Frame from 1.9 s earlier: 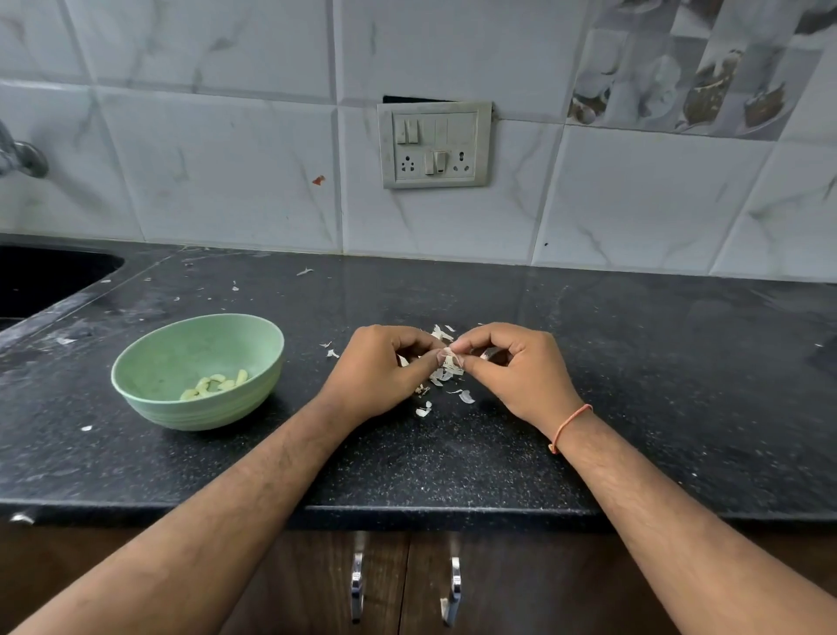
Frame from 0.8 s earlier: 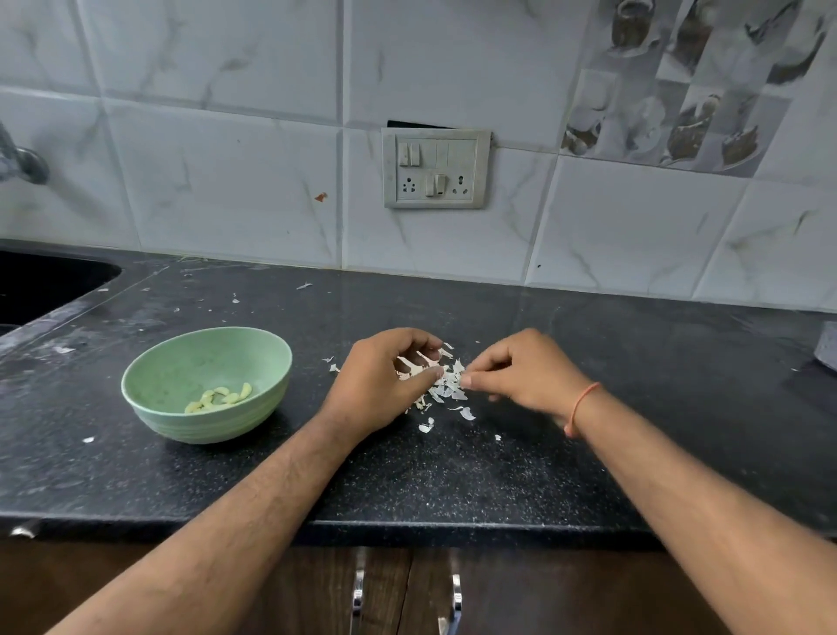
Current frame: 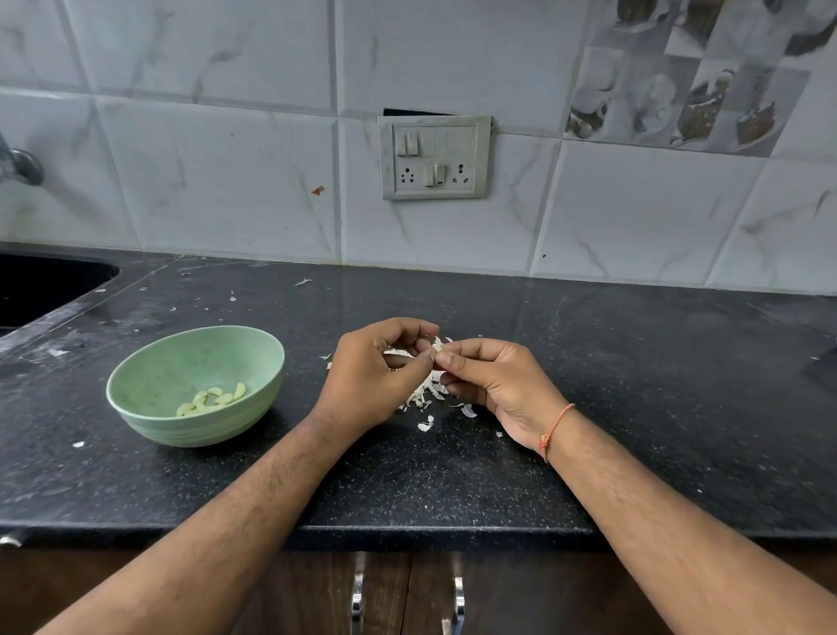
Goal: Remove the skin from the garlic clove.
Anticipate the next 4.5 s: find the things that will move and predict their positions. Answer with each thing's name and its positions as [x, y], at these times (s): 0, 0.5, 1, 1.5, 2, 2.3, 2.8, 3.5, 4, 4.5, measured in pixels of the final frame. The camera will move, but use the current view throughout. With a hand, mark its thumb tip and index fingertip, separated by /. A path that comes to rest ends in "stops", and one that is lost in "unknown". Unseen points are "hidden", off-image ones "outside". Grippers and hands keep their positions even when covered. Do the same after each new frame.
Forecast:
garlic clove: [437, 348] [452, 332] [438, 348] [439, 347] [440, 348] [443, 351] [435, 346] [443, 353] [438, 357] [442, 348]
left hand: [430, 352]/[432, 329] [433, 378]/[447, 330] [435, 353]/[434, 344] [433, 351]/[435, 342] [431, 353]/[438, 351] [435, 358]/[439, 352] [428, 349]/[428, 340] [424, 355]/[433, 359] [430, 354]/[430, 369] [432, 351]/[436, 359]
right hand: [441, 361]/[437, 355] [457, 338]/[450, 334] [448, 350]/[442, 355] [445, 358]/[444, 351] [454, 353]/[449, 352] [456, 354]/[454, 358] [450, 364]/[446, 343] [456, 352]/[455, 356] [450, 357]/[448, 362] [457, 346]/[449, 354]

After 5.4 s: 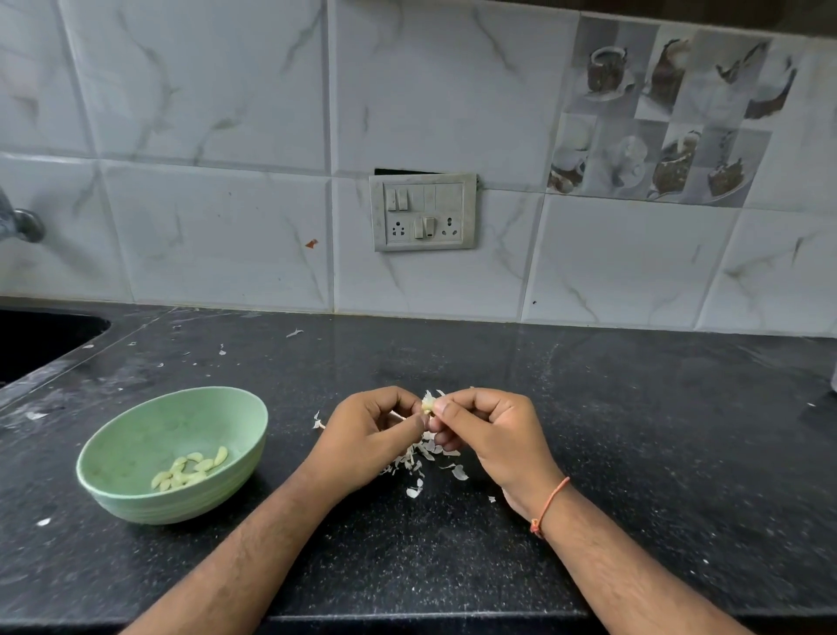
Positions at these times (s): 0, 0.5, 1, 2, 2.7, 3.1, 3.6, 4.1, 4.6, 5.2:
garlic clove: [428, 405] [438, 401] [431, 408] [428, 408] [327, 385] hidden hidden hidden hidden hidden
pile of garlic skins: [422, 450] [422, 450] [422, 450] [422, 450] [422, 450] [422, 450] [422, 450] [386, 450] [383, 461] [349, 455]
left hand: [424, 417]/[425, 420] [408, 387]/[413, 411] [426, 411]/[429, 402] [424, 415]/[422, 397] [326, 392]/[328, 359] [147, 411]/[171, 393] [393, 478]/[368, 410] [374, 392]/[374, 399] [317, 384]/[343, 389] [289, 378]/[313, 374]
right hand: [443, 405]/[435, 412] [448, 401]/[445, 399] [441, 406]/[438, 410] [443, 416]/[440, 423] [354, 384]/[338, 392] [253, 392]/[241, 396] [441, 442]/[491, 405] [371, 420]/[367, 398] [400, 481]/[403, 396] [334, 456]/[347, 453]

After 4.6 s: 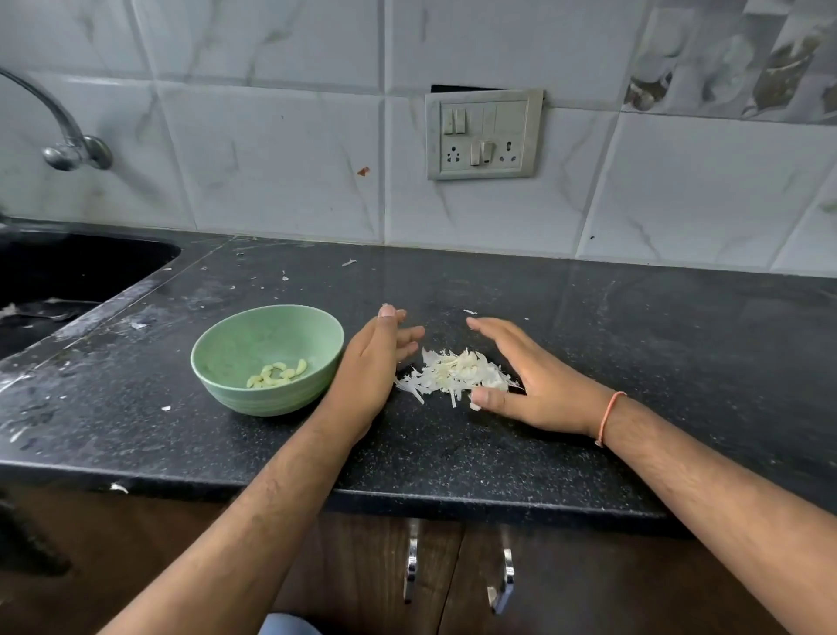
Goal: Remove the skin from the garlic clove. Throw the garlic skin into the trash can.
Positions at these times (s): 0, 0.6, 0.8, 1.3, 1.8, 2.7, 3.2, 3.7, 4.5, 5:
pile of garlic skins: [452, 374] [415, 370] [453, 361] [467, 342] outside outside hidden hidden hidden hidden
small bunch of garlic skin scraps: hidden hidden hidden hidden [491, 371] [491, 371] [491, 371] [491, 371] [491, 371] [474, 372]
left hand: [387, 304]/[407, 312] [362, 296]/[378, 297] [363, 296]/[383, 297] [388, 315]/[404, 302] [115, 537]/[178, 466] outside outside unknown
right hand: [468, 393]/[466, 320] [401, 371]/[412, 369] [433, 352]/[458, 362] [453, 290]/[458, 300] [147, 474]/[105, 545] outside outside outside [396, 386]/[370, 377] [479, 347]/[496, 353]

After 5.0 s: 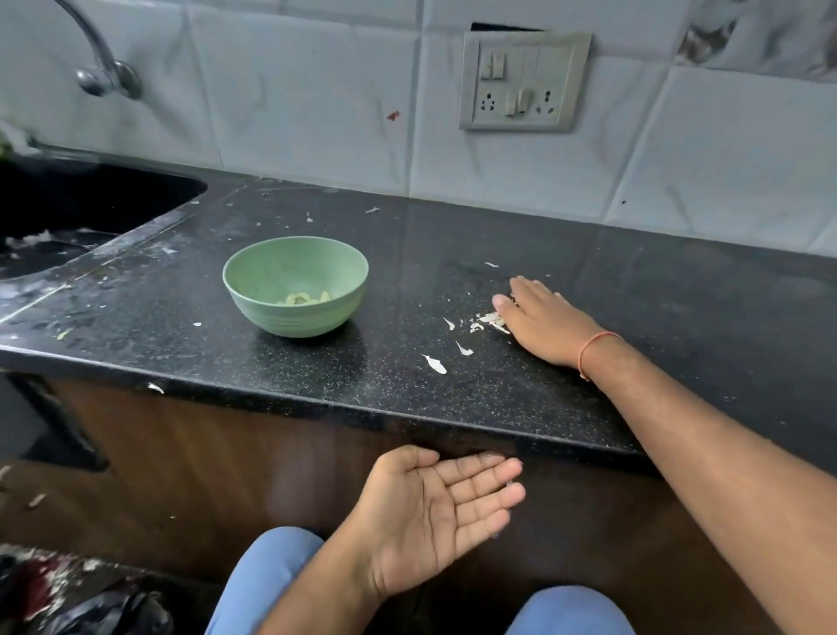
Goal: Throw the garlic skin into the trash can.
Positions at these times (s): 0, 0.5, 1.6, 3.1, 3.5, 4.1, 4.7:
small bunch of garlic skin scraps: [490, 322] hidden [191, 611] hidden hidden hidden hidden
green plastic bowl: [296, 285] [296, 285] [296, 285] [296, 285] [296, 285] [327, 275] [501, 300]
right hand: [499, 295]/[514, 305] [420, 402]/[400, 356] [195, 563]/[206, 505] outside unknown

